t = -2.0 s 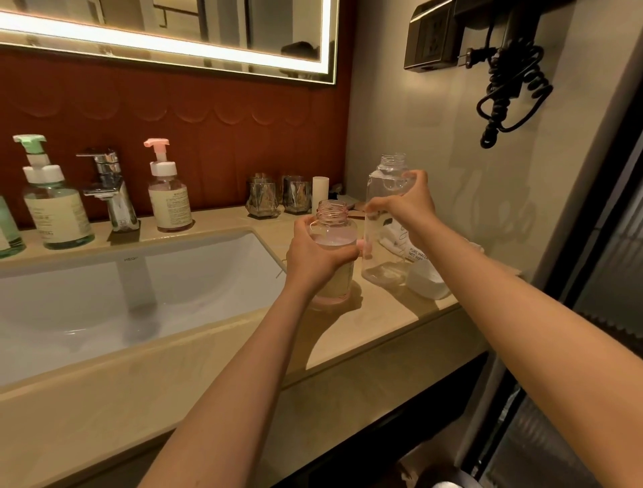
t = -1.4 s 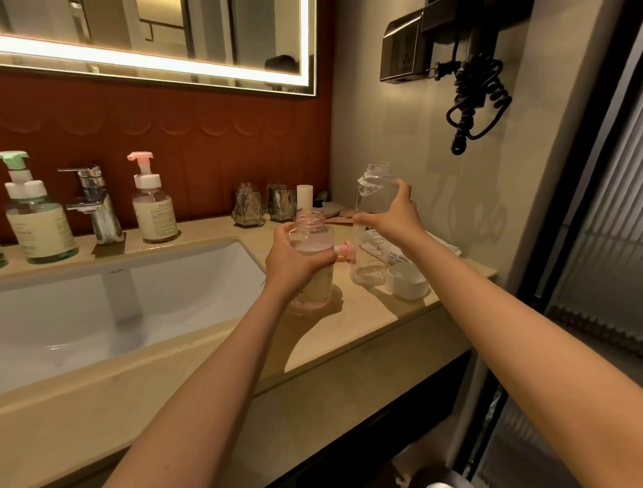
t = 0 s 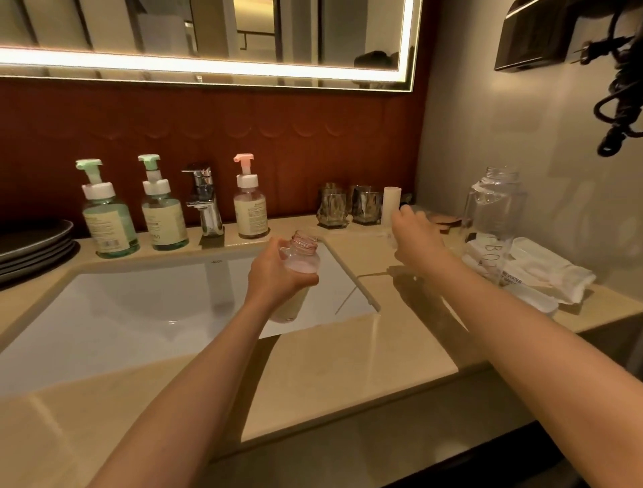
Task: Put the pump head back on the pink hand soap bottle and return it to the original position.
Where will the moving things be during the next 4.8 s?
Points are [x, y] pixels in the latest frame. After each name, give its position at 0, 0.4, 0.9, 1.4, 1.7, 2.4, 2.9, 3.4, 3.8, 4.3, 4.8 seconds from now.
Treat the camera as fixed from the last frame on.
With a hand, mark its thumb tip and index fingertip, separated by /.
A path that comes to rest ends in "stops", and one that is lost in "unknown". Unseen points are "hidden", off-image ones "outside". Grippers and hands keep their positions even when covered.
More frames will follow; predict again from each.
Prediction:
pink hand soap bottle: [294, 279] [296, 272] [322, 264] [351, 265] [355, 262] [344, 258] [342, 261] [340, 266] [331, 259] [328, 256] [325, 259]
pink pump head: hidden [395, 182] [329, 188] [347, 197] [359, 192] [345, 184] [344, 188] [345, 191] [332, 188] [325, 184] [334, 183]
left hand: [320, 272]/[288, 238] [321, 266]/[290, 231] [347, 248]/[313, 223] [377, 247]/[343, 223] [381, 244]/[348, 220] [368, 235]/[333, 214] [364, 241]/[334, 220] [365, 246]/[334, 222] [355, 237]/[324, 216] [350, 232]/[317, 212] [349, 239]/[320, 214]
right hand: [402, 245]/[394, 218] [377, 197]/[360, 179] [349, 228]/[315, 207] [348, 205]/[351, 192] [347, 201]/[351, 187] [337, 184]/[346, 190] [324, 195]/[343, 193] [317, 207]/[335, 203] [323, 201]/[326, 199] [298, 199]/[323, 196] [305, 200]/[329, 200]

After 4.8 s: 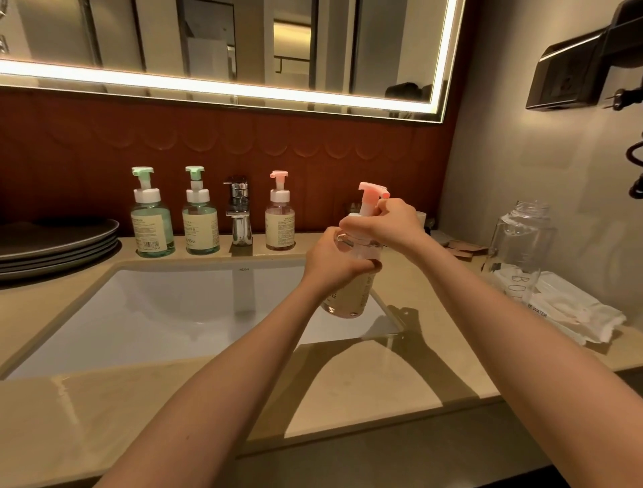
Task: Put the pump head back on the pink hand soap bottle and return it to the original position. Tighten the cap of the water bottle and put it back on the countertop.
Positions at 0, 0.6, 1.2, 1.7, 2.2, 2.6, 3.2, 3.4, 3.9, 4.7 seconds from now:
pink hand soap bottle: [352, 276] [324, 250] [322, 230] [319, 227] stops
pink pump head: [369, 205] [330, 193] [325, 187] [320, 189] stops
clear empty water bottle: [515, 263] [515, 263] [515, 263] [515, 263] [515, 263] [515, 263] [515, 263] [515, 263] [515, 263] [480, 254]
white bottle cap: hidden [548, 338] [548, 338] [548, 338] [548, 338] [548, 338] [548, 338] [548, 338] [550, 338] [573, 207]
left hand: [378, 258]/[351, 233] [353, 231]/[320, 215] [328, 205]/[297, 202] [311, 209]/[306, 213] [318, 211]/[320, 213] [345, 220]/[348, 220] [451, 241]/[452, 243] [496, 239]/[485, 245] [565, 279]/[483, 235] [505, 266]/[482, 228]
right hand: [341, 219]/[363, 221] [345, 248]/[345, 235] [309, 229]/[326, 221] [304, 229]/[324, 222] [320, 237]/[337, 227] [352, 249]/[354, 240] [460, 270]/[456, 264] [505, 279]/[502, 276] [529, 350]/[547, 329] [559, 225]/[567, 177]

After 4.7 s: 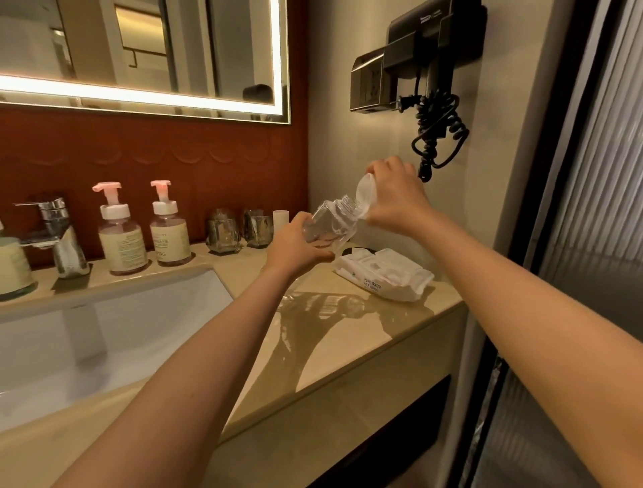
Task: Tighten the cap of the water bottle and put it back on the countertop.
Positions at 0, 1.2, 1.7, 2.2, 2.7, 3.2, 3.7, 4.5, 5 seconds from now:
clear empty water bottle: [316, 244] [299, 259] [299, 258] [298, 259] [297, 259] [295, 258] [305, 227] [319, 221] [318, 218]
white bottle cap: [368, 195] [297, 198] [297, 200] [296, 201] [292, 201] [294, 201] [303, 181] [319, 182] [319, 182]
left hand: [336, 252]/[317, 220] [318, 250]/[296, 233] [318, 251]/[295, 234] [316, 252]/[293, 234] [315, 246]/[286, 234] [307, 265]/[274, 241] [311, 222]/[302, 224] [314, 215]/[305, 220] [355, 235]/[353, 228]
right hand: [366, 210]/[367, 170] [284, 194]/[297, 190] [279, 181]/[287, 178] [281, 199]/[293, 185] [278, 190]/[307, 194] [312, 265]/[315, 248] [296, 235]/[316, 222] [312, 226]/[333, 217] [373, 244]/[367, 241]

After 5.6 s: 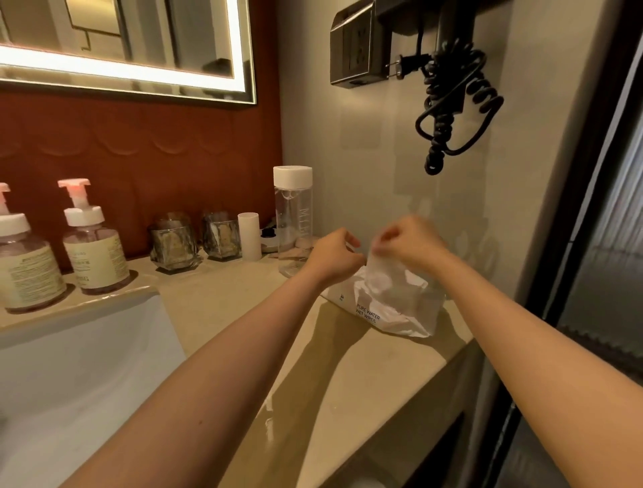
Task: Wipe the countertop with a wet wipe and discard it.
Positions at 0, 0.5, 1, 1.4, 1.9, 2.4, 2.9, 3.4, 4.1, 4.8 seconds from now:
white wet wipe: [392, 278] [334, 234] [273, 264] [244, 275] [237, 336] [232, 320] [210, 292] [206, 285] [254, 300] [237, 345]
left hand: [360, 255]/[357, 243] [306, 222]/[321, 209] [236, 260]/[239, 262] [226, 272]/[230, 257] [209, 305]/[221, 291] [220, 323]/[223, 313] [207, 296]/[211, 284] [203, 294]/[207, 279] [250, 316]/[253, 294] [227, 365]/[236, 327]
right hand: [374, 243]/[375, 245] [328, 202]/[326, 206] [285, 209]/[281, 214] [250, 231]/[246, 236] [256, 288]/[245, 283] [233, 307]/[229, 304] [210, 292]/[209, 289] [205, 287]/[204, 282] [253, 304]/[248, 293] [237, 347]/[236, 329]

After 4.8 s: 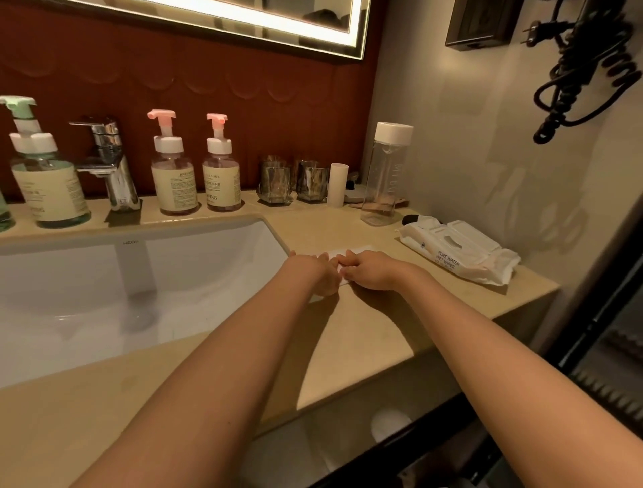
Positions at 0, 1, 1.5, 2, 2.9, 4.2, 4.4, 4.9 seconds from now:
white wet wipe: [340, 265] [431, 300] [441, 328] [391, 315] [319, 334] [313, 328] [312, 342] [210, 395]
left hand: [333, 277]/[335, 253] [428, 293]/[405, 290] [414, 294]/[398, 290] [384, 299]/[369, 295] [309, 336]/[304, 324] [305, 329]/[286, 328] [303, 343]/[286, 343] [196, 409]/[200, 388]
right hand: [340, 266]/[334, 255] [440, 301]/[426, 298] [445, 329]/[423, 309] [405, 321]/[390, 304] [341, 340]/[320, 325] [330, 322]/[315, 313] [327, 343]/[313, 332] [229, 398]/[220, 373]

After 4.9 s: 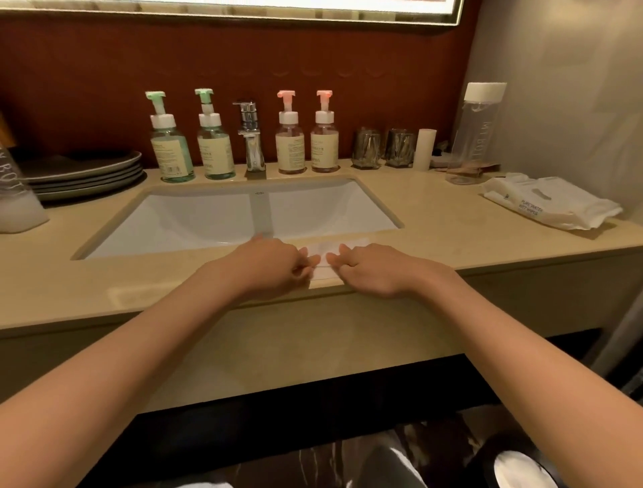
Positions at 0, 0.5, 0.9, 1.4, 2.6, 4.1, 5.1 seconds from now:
white wet wipe: [323, 261] [240, 261] [156, 282] [69, 295] outside [61, 274] [316, 250]
left hand: [315, 266]/[314, 265] [233, 262]/[236, 256] [142, 290]/[160, 272] [50, 300]/[72, 279] outside [58, 272]/[59, 286] [311, 242]/[315, 234]
right hand: [335, 261]/[327, 257] [249, 264]/[243, 251] [167, 287]/[163, 281] [73, 293]/[76, 283] outside [58, 274]/[82, 284] [312, 241]/[318, 252]

